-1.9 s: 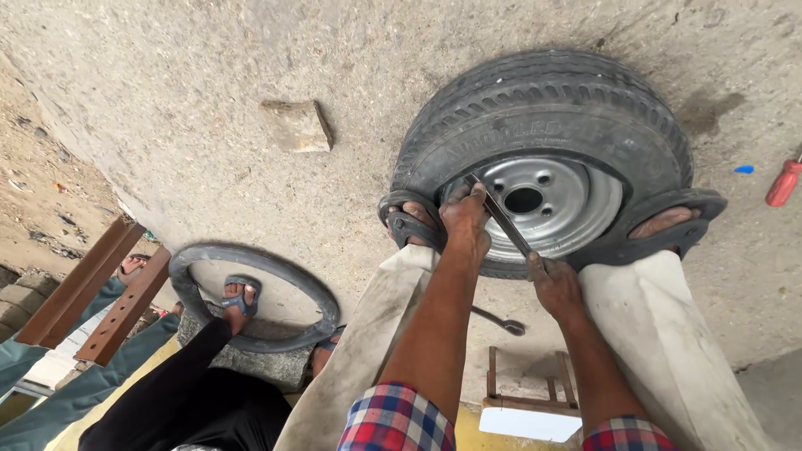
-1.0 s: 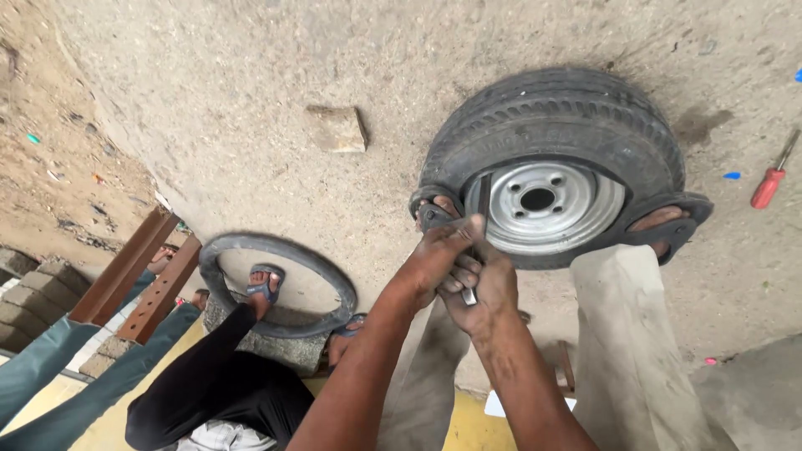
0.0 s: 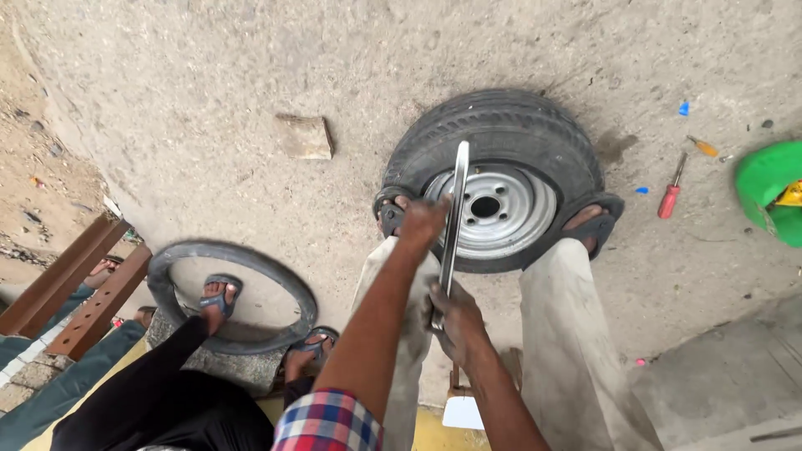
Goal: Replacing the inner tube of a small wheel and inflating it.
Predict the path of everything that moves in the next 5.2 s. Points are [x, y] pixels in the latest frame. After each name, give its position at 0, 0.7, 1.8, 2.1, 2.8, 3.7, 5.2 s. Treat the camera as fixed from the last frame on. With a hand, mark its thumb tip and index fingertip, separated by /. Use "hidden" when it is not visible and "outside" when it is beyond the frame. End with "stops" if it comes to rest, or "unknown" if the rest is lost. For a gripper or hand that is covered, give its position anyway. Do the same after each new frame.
metal tire lever: [451, 234] [466, 229] [464, 213] [447, 181] [612, 188] [494, 213] [680, 51]
left hand: [445, 187]/[436, 199] [463, 193]/[465, 193] [439, 210]/[452, 196] [445, 180]/[464, 169] [578, 183]/[583, 178] [482, 264]/[487, 274] [742, 27]/[743, 16]
right hand: [434, 281]/[426, 277] [464, 258]/[460, 268] [458, 213]/[447, 224] [446, 158]/[455, 139] [662, 217]/[621, 227] [500, 187]/[492, 191] [601, 317]/[589, 307]

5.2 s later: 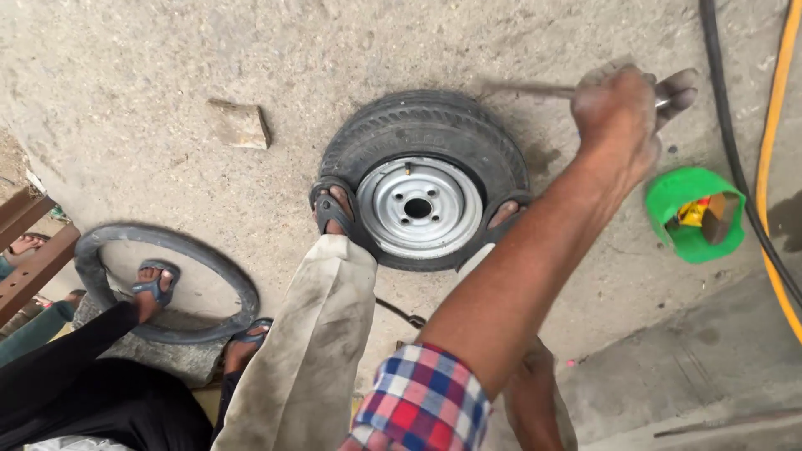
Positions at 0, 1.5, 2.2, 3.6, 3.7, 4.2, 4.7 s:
metal tire lever: [576, 93] [473, 407] [553, 261] hidden hidden hidden hidden
small wheel with black tire and silver rim: [419, 204] [419, 204] [419, 204] [406, 211] [402, 198] [412, 201] [337, 152]
left hand: [625, 77]/[629, 66] outside [395, 191]/[364, 165] [375, 175]/[335, 115] [370, 175]/[336, 120] [361, 177]/[329, 115] [344, 239]/[357, 225]
right hand: [503, 340]/[495, 328] [471, 423]/[472, 412] [544, 263]/[571, 260] [450, 184]/[516, 164] [460, 188]/[517, 168] [504, 241]/[491, 227] [279, 116]/[305, 45]

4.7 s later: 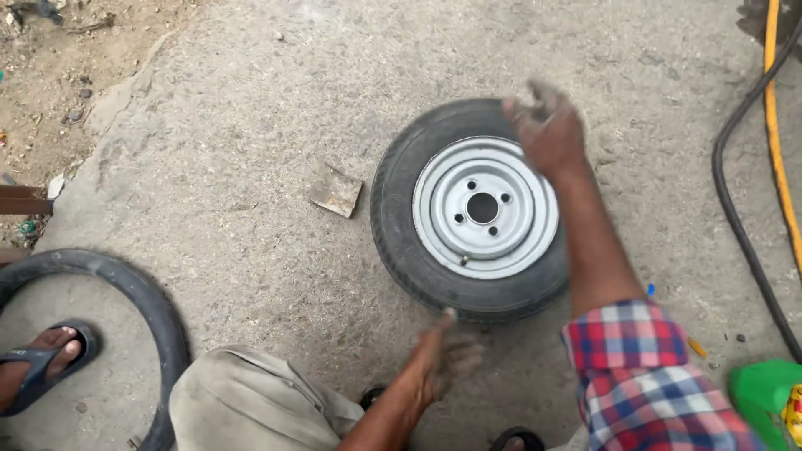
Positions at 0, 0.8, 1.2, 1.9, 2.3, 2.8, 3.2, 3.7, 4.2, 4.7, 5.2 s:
small wheel with black tire and silver rim: [482, 208] [495, 201] [490, 183] stops
air inflator nozzle with orange hose: hidden hidden outside outside outside outside outside outside [570, 140] [562, 143] [554, 141]
left hand: [445, 310]/[439, 322] [429, 211]/[373, 190] [382, 161]/[344, 151] [324, 98]/[289, 96] [318, 89]/[282, 87] [316, 89]/[280, 87] [337, 260]/[321, 242] [473, 241]/[449, 213] [499, 250]/[474, 231] [493, 250]/[469, 226] [491, 250]/[471, 228]
right hand: [513, 112]/[535, 93] [474, 243]/[517, 224] [357, 80]/[373, 53] outside outside outside unknown

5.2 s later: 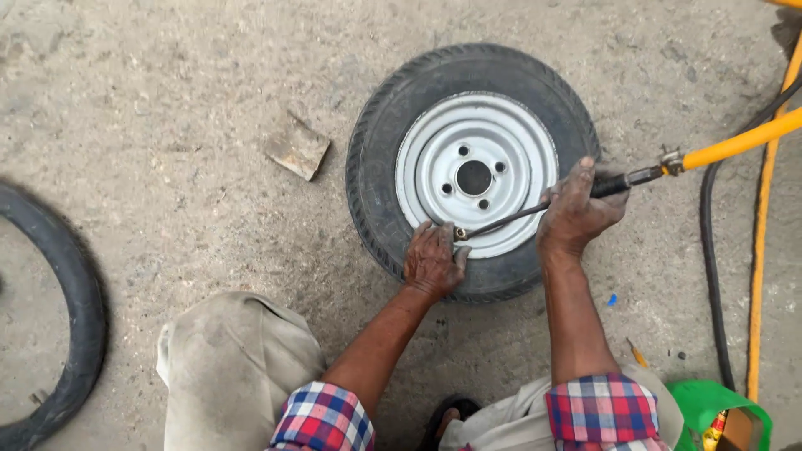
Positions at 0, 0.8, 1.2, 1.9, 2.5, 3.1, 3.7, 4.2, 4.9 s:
air inflator nozzle with orange hose: [583, 194] [561, 217] [542, 219] [568, 221] [560, 214] [571, 215] [573, 214] [562, 203] [557, 201]
right hand: [585, 157]/[596, 170] [600, 185]/[606, 198] [577, 179]/[587, 189] [604, 183]/[610, 196] [589, 178]/[597, 186] [596, 180]/[607, 185] [562, 170]/[574, 174] [607, 143]/[587, 158] [598, 151]/[622, 162]

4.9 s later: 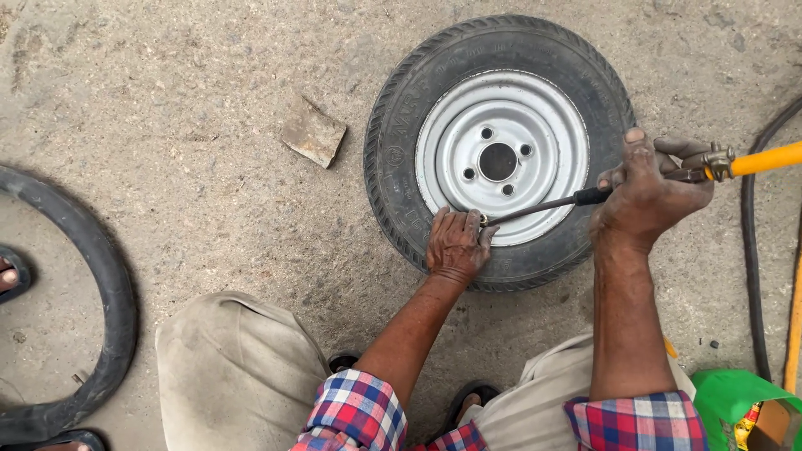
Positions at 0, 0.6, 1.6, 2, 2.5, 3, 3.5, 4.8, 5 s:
air inflator nozzle with orange hose: [601, 194] [595, 205] [599, 198] [590, 192] [601, 186] [592, 192] [591, 190] [582, 192] [585, 193]
right hand: [638, 132]/[665, 143] [621, 158]/[659, 153] [627, 156]/[663, 147] [615, 152]/[652, 138] [619, 142]/[658, 133] [612, 155]/[647, 142] [612, 154]/[647, 136] [595, 153]/[630, 140] [600, 156]/[637, 142]

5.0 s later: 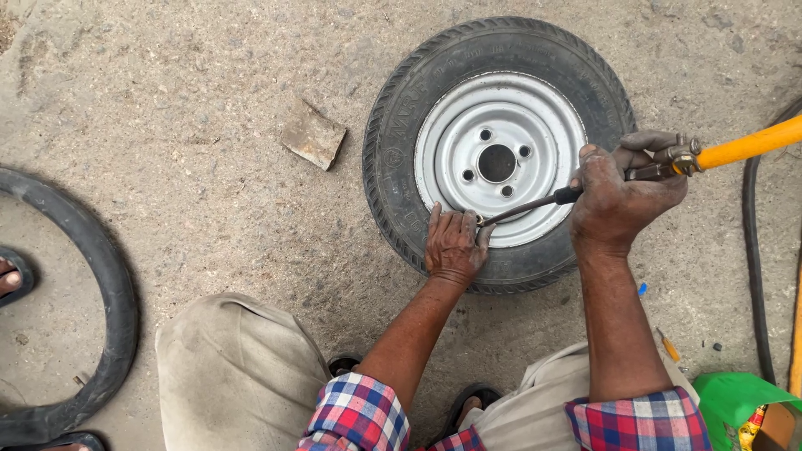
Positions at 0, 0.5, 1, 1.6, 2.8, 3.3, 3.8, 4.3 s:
air inflator nozzle with orange hose: [583, 192] [590, 195] [599, 200] [597, 201] [593, 202] [599, 200] stops
right hand: [597, 154]/[634, 140] [606, 156]/[643, 143] [622, 163]/[658, 154] [621, 166]/[653, 154] [609, 166]/[641, 159] [619, 163]/[654, 152] [620, 167]/[654, 157] [626, 163]/[663, 150]

